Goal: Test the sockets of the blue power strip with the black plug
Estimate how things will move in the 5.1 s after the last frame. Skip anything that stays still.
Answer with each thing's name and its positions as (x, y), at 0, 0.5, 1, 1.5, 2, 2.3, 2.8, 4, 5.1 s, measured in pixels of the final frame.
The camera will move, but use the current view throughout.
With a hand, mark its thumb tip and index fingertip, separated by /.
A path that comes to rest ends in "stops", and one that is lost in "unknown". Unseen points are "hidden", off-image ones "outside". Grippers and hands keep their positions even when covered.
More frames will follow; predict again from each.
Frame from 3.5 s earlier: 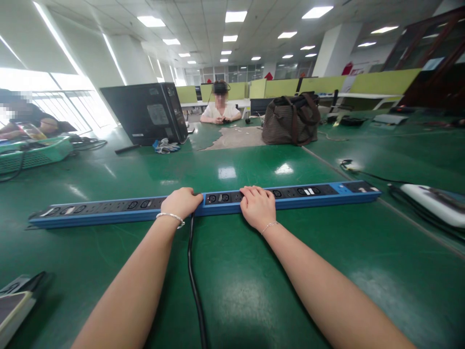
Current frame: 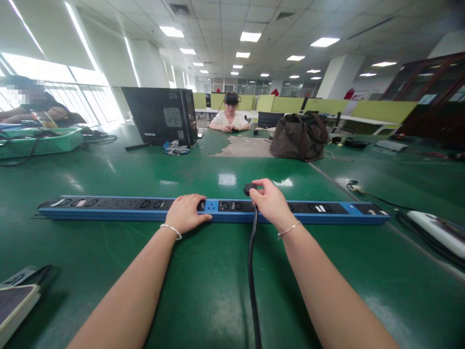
black plug with thick cable: (250, 189) (255, 200) (254, 201) (254, 202) (252, 203) (252, 203) (251, 203) (252, 203) (294, 181)
left hand: (211, 216)/(206, 199) (211, 216)/(206, 199) (211, 216)/(206, 199) (211, 216)/(206, 199) (211, 216)/(206, 199) (210, 216)/(206, 199) (229, 210)/(222, 198) stops
right hand: (249, 191)/(250, 185) (253, 202)/(251, 197) (254, 203)/(253, 197) (253, 203)/(252, 199) (250, 204)/(250, 202) (250, 205)/(250, 202) (249, 205)/(249, 202) (250, 205)/(249, 202) (296, 182)/(296, 176)

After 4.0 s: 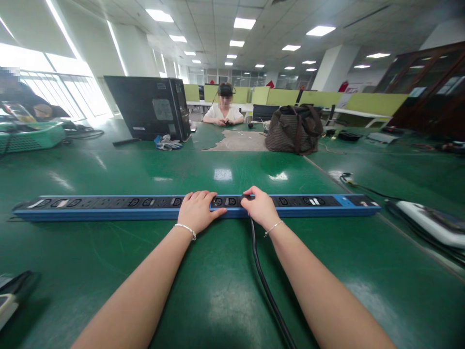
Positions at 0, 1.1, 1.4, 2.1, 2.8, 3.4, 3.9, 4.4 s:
black plug with thick cable: (247, 199) (289, 175) (305, 192) (299, 198) stops
right hand: (244, 201)/(244, 197) (291, 176)/(291, 170) (306, 192)/(305, 190) (300, 199)/(298, 197) stops

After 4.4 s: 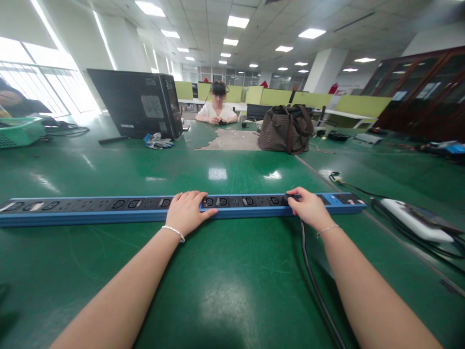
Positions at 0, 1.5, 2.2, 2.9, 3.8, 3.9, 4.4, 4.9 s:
black plug with thick cable: (291, 198) (328, 195) stops
right hand: (290, 201)/(287, 197) (330, 193)/(329, 193) (327, 194)/(327, 193) stops

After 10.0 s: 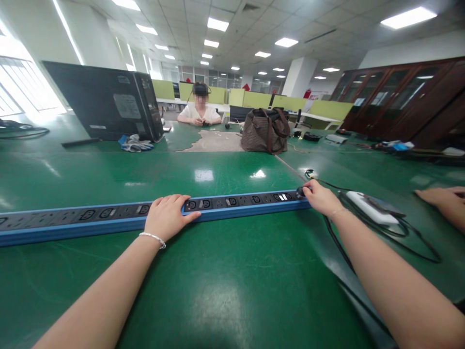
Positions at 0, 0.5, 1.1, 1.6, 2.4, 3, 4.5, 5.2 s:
black plug with thick cable: (302, 191) (301, 194) (299, 193) (301, 194) (303, 194) (303, 194) (305, 187) (278, 194)
right hand: (304, 189)/(304, 189) (300, 192)/(301, 191) (299, 192)/(300, 193) (299, 192)/(304, 193) (301, 195)/(306, 203) (301, 194)/(306, 202) (309, 189)/(307, 199) (283, 194)/(277, 189)

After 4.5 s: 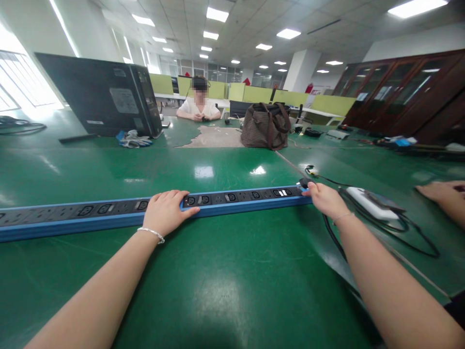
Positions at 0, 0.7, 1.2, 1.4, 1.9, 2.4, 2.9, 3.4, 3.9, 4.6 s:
black plug with thick cable: (305, 182) (278, 190) (271, 190) (270, 191) (268, 192) (268, 192) (268, 192) (268, 191) (271, 190) (243, 188)
right hand: (309, 185)/(306, 195) (282, 190)/(276, 185) (273, 189)/(270, 187) (271, 190)/(269, 188) (269, 192)/(268, 189) (268, 192)/(267, 189) (269, 192)/(268, 189) (268, 191)/(268, 189) (273, 189)/(271, 187) (248, 185)/(245, 180)

